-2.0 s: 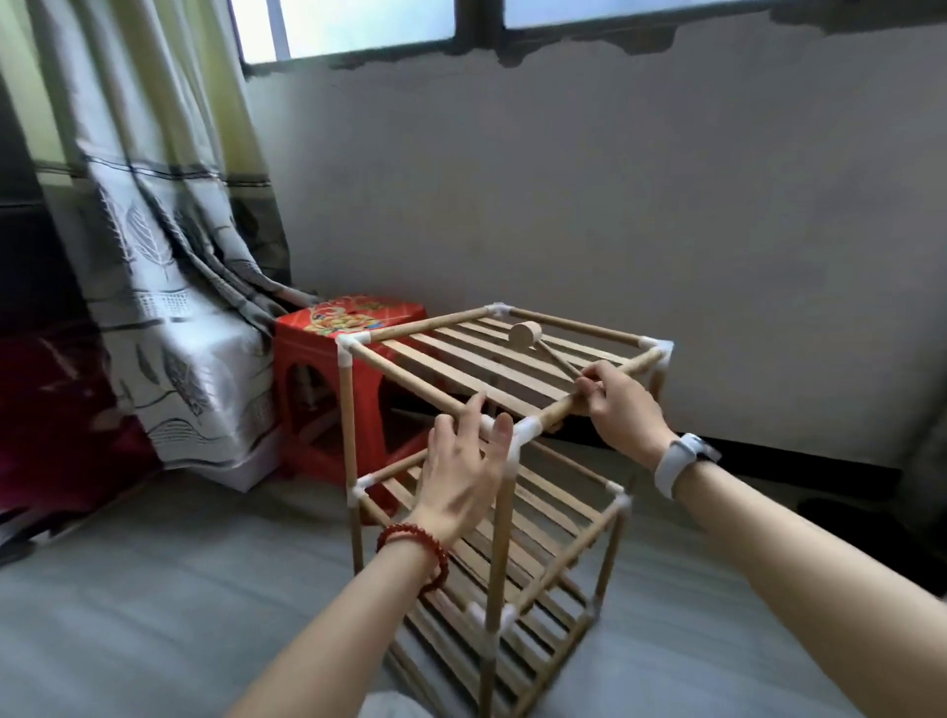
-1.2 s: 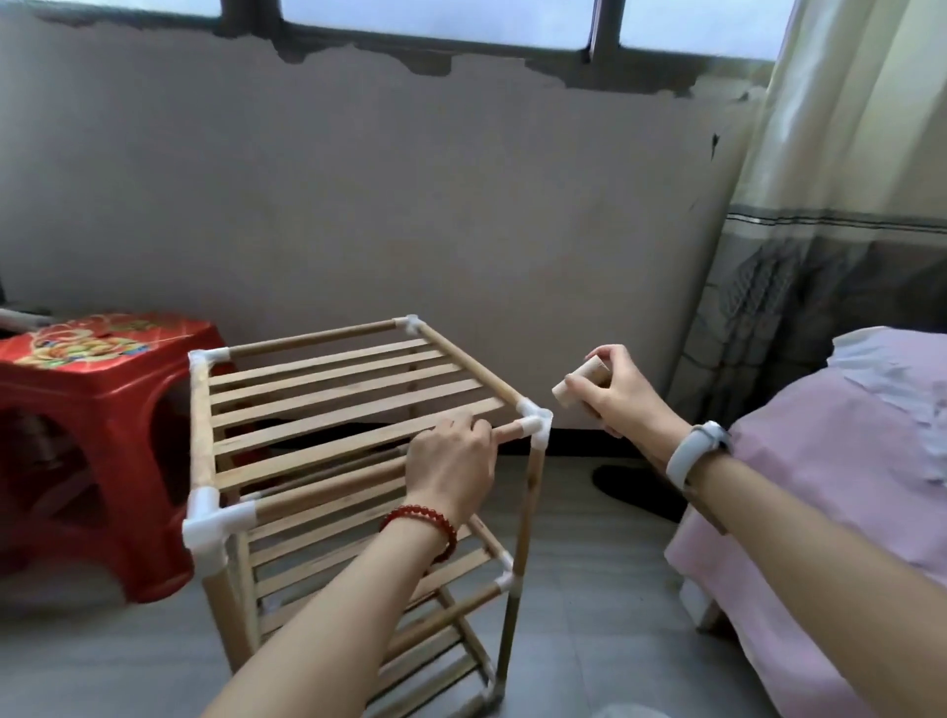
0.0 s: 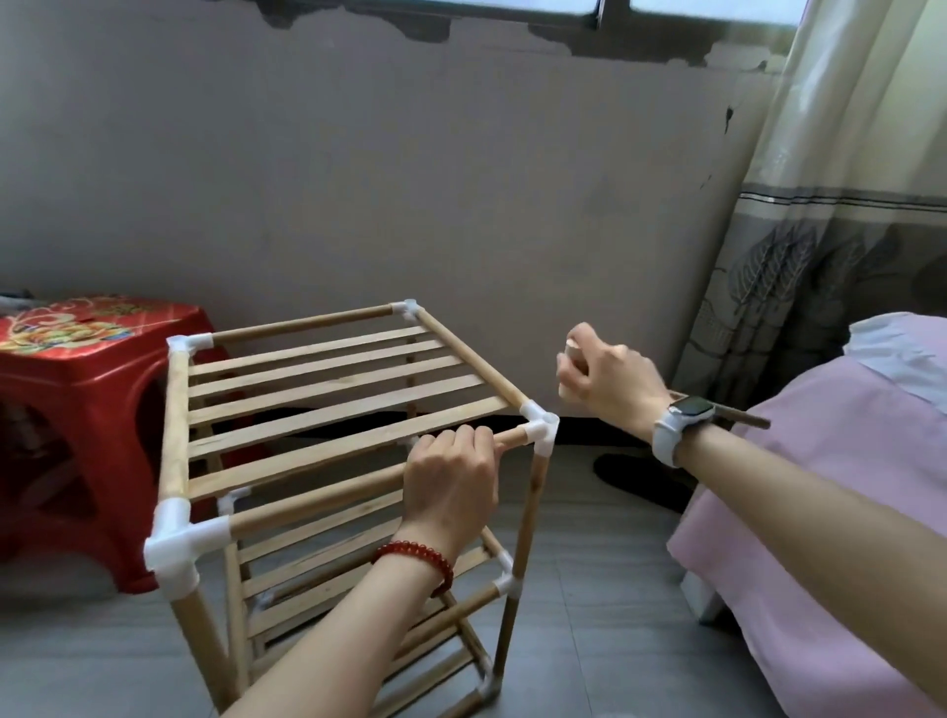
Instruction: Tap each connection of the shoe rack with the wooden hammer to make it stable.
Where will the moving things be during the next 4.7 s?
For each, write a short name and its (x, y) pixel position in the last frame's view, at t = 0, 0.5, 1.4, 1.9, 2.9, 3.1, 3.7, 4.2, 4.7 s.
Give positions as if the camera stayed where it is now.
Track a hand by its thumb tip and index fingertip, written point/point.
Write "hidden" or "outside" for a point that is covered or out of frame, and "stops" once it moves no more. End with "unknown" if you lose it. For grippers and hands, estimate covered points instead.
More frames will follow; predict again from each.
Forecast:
wooden slatted shoe rack: (370, 503) (365, 513) (365, 513) (359, 522) (426, 497) (423, 498) (439, 489) (436, 493) (432, 495)
small wooden mallet: (621, 379) (546, 414) (312, 445) (370, 412) (634, 405) (665, 382) (695, 416) (707, 370) (664, 410)
left hand: (494, 442)/(480, 465) (483, 400)/(476, 372) (222, 416)/(234, 375) (200, 557)/(227, 479) (524, 461)/(529, 439) (535, 459)/(537, 436) (566, 453)/(565, 437) (571, 462)/(567, 437) (554, 462)/(557, 432)
right hand: (563, 348)/(575, 347) (521, 340)/(490, 343) (355, 447)/(347, 454) (384, 447)/(374, 435) (584, 377)/(593, 370) (601, 347)/(621, 346) (619, 376)/(640, 376) (642, 315)/(659, 322) (589, 371)/(613, 380)

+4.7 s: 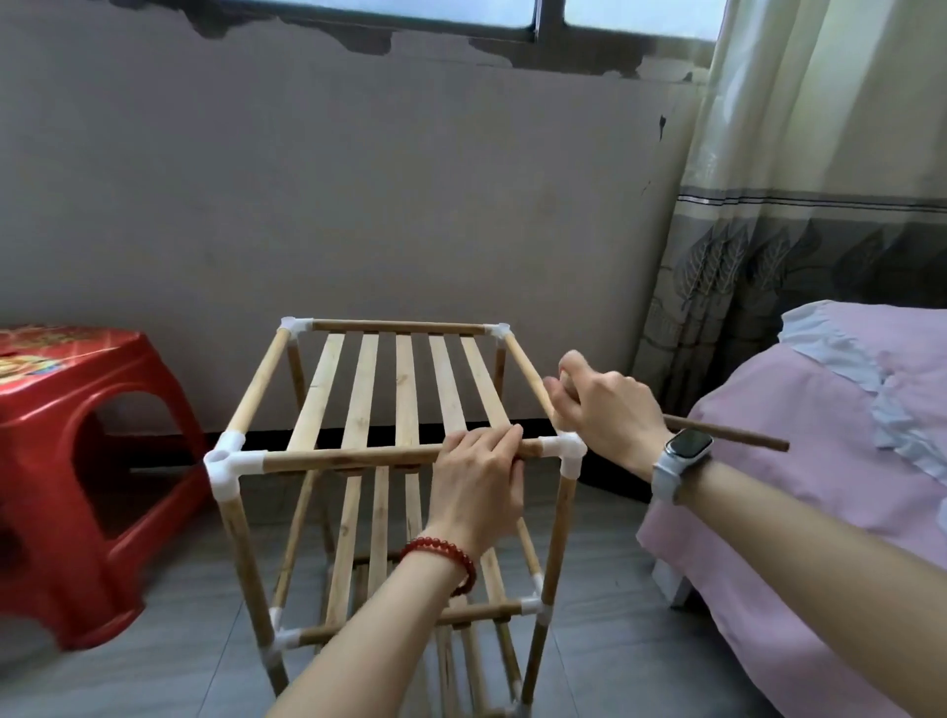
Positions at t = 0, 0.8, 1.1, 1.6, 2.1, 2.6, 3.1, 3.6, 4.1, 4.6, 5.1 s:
wooden slatted shoe rack: (402, 511) (430, 521) (472, 517) (514, 492) (510, 495) (507, 498) (517, 496) (497, 506) (462, 501) (460, 502) (432, 499)
small wooden mallet: (621, 407) (490, 425) (617, 410) (735, 403) (743, 409) (730, 440) (620, 418) (523, 409) (557, 411) (564, 401) (642, 358)
left hand: (521, 467)/(523, 437) (318, 506)/(329, 458) (526, 515)/(540, 468) (625, 431)/(623, 414) (626, 440)/(615, 434) (623, 438)/(614, 435) (428, 418)/(423, 402) (407, 453)/(405, 446) (533, 471)/(503, 438) (483, 455)/(486, 412) (550, 444)/(540, 405)
right hand: (550, 374)/(572, 381) (456, 405)/(456, 386) (591, 366)/(595, 360) (678, 371)/(688, 368) (670, 373)/(684, 372) (681, 372)/(692, 376) (568, 396)/(575, 385) (493, 415)/(484, 374) (554, 423)/(544, 414) (513, 402)/(514, 372) (577, 309)/(598, 297)

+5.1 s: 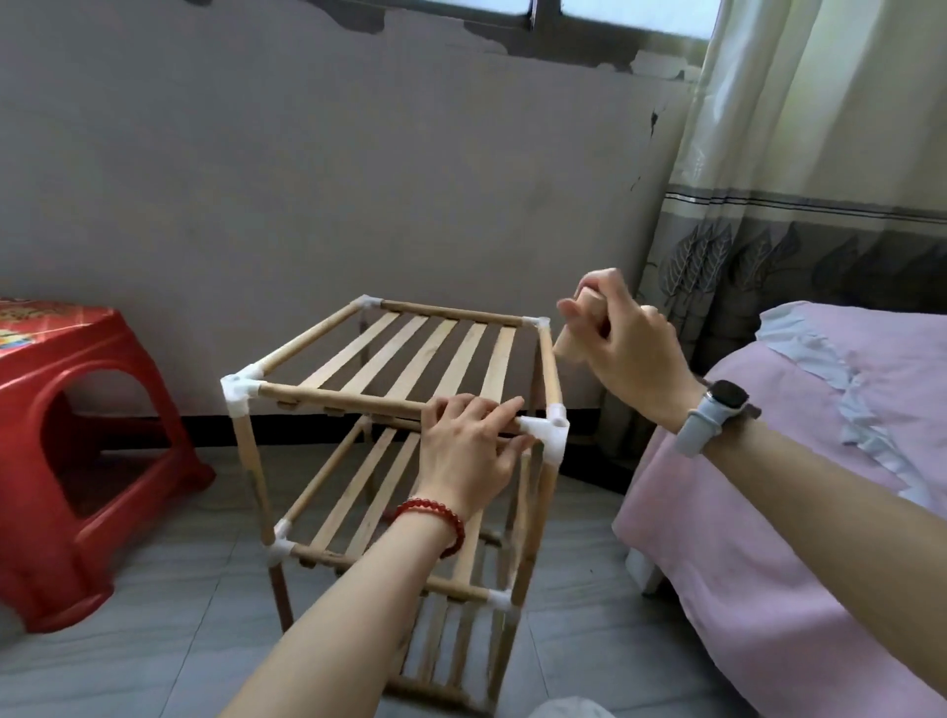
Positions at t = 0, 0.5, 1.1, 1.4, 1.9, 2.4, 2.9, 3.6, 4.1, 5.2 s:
wooden slatted shoe rack: (411, 481) (412, 475) (407, 479) (410, 478) (410, 481) (431, 479) (420, 490) (440, 464) (423, 485) (403, 516)
small wooden mallet: (621, 346) (613, 421) (608, 412) (606, 408) (516, 389) (541, 397) (439, 444) (567, 469) (460, 447) (424, 540)
left hand: (530, 430)/(522, 392) (528, 439)/(520, 411) (522, 442)/(513, 400) (520, 446)/(515, 406) (358, 418)/(349, 362) (344, 445)/(351, 400) (412, 512)/(393, 407) (496, 382)/(470, 403) (301, 363)/(314, 400) (331, 558)/(321, 538)
right hand: (560, 295)/(581, 285) (551, 376)/(565, 370) (540, 380)/(554, 366) (536, 379)/(550, 371) (461, 359)/(473, 361) (506, 362)/(519, 374) (368, 405)/(392, 384) (511, 452)/(504, 447) (401, 433)/(395, 425) (391, 533)/(393, 520)

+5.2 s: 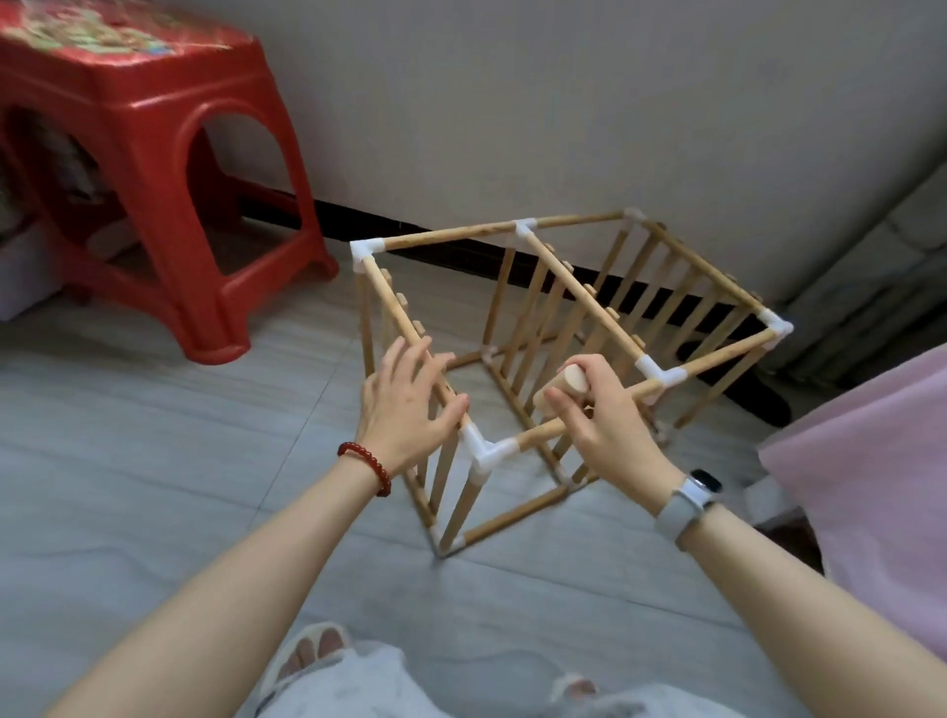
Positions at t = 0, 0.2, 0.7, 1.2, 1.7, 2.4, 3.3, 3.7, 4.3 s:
wooden slatted shoe rack: (540, 370) (536, 365) (535, 366) (547, 357) (517, 342) (523, 343) (551, 338) (551, 338) (552, 325)
small wooden mallet: (587, 412) (554, 415) (550, 397) (480, 277) (393, 229) (403, 197) (495, 230) (501, 247) (552, 168)
left hand: (466, 392)/(454, 367) (460, 391)/(462, 380) (458, 390)/(463, 377) (399, 307)/(380, 279) (391, 269)/(365, 246) (395, 274)/(350, 249) (462, 205)/(469, 232) (470, 214)/(481, 234) (468, 212)/(466, 210)
right hand: (547, 389)/(553, 376) (505, 385)/(518, 380) (496, 359)/(512, 345) (429, 254)/(445, 257) (341, 216)/(358, 213) (357, 180)/(372, 182) (521, 241)/(535, 252) (525, 244)/(519, 259) (574, 200)/(570, 199)

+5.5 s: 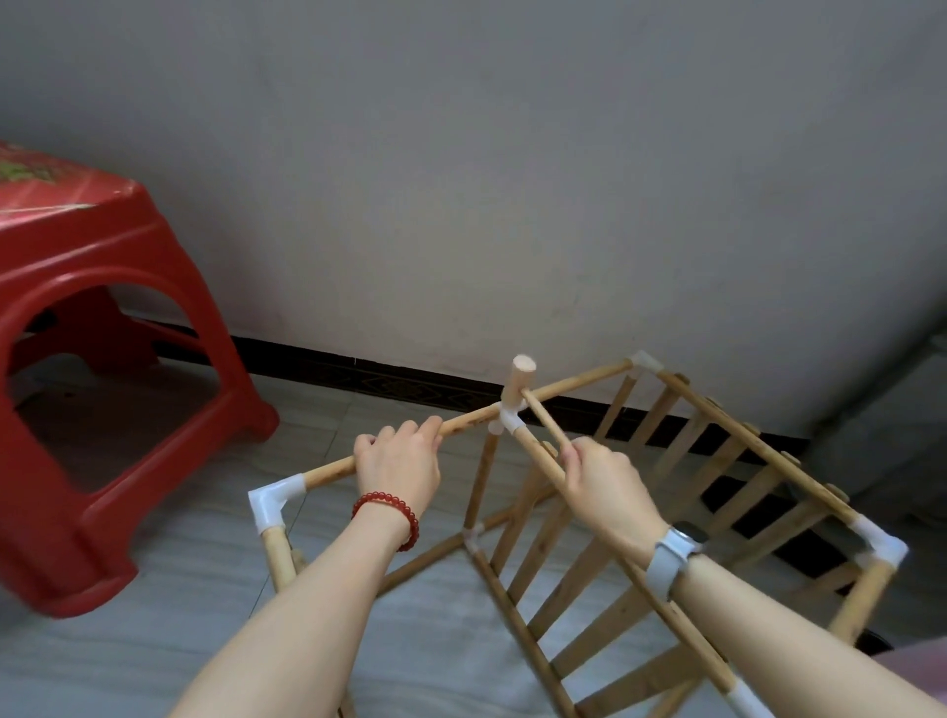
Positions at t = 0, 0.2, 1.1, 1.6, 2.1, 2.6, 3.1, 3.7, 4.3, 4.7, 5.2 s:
wooden slatted shoe rack: (562, 577) (563, 580) (566, 585) (602, 667) outside outside outside outside (535, 703) (488, 715) (492, 699)
small wooden mallet: (540, 413) (567, 358) (548, 421) (790, 553) outside outside outside outside outside outside outside
left hand: (431, 427)/(435, 419) (433, 427)/(437, 415) (436, 433)/(433, 401) (683, 678)/(651, 650) outside outside outside outside outside outside/(456, 680) outside
right hand: (563, 439)/(559, 455) (566, 422)/(560, 427) (567, 446)/(562, 464) (831, 629)/(821, 667) outside outside outside outside outside outside outside

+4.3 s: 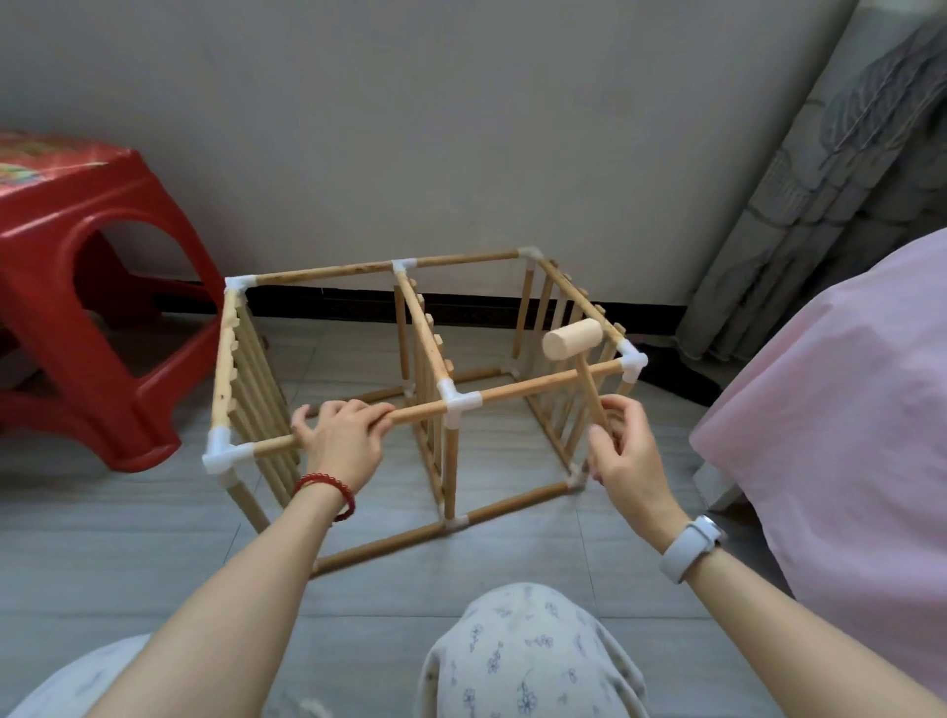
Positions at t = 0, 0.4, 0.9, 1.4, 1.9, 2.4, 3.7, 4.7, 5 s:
wooden slatted shoe rack: (426, 392) (397, 393) (399, 387) (401, 386) (394, 390) (329, 421) (339, 400) (331, 403) (320, 417)
small wooden mallet: (584, 375) (603, 395) (665, 378) (675, 340) (639, 415) (604, 405) (570, 328) (567, 369) (560, 401)
left hand: (382, 410)/(390, 403) (373, 399)/(375, 373) (528, 392)/(519, 395) (518, 410)/(510, 415) (515, 413)/(511, 414) (387, 443)/(374, 482) (516, 382)/(508, 345) (505, 430)/(498, 408) (472, 497)/(458, 481)
right hand: (587, 421)/(588, 403) (588, 389)/(604, 346) (640, 342)/(651, 351) (648, 303)/(663, 311) (590, 389)/(599, 399) (582, 391)/(576, 395) (535, 321)/(547, 315) (527, 347)/(532, 351) (519, 369)/(524, 376)

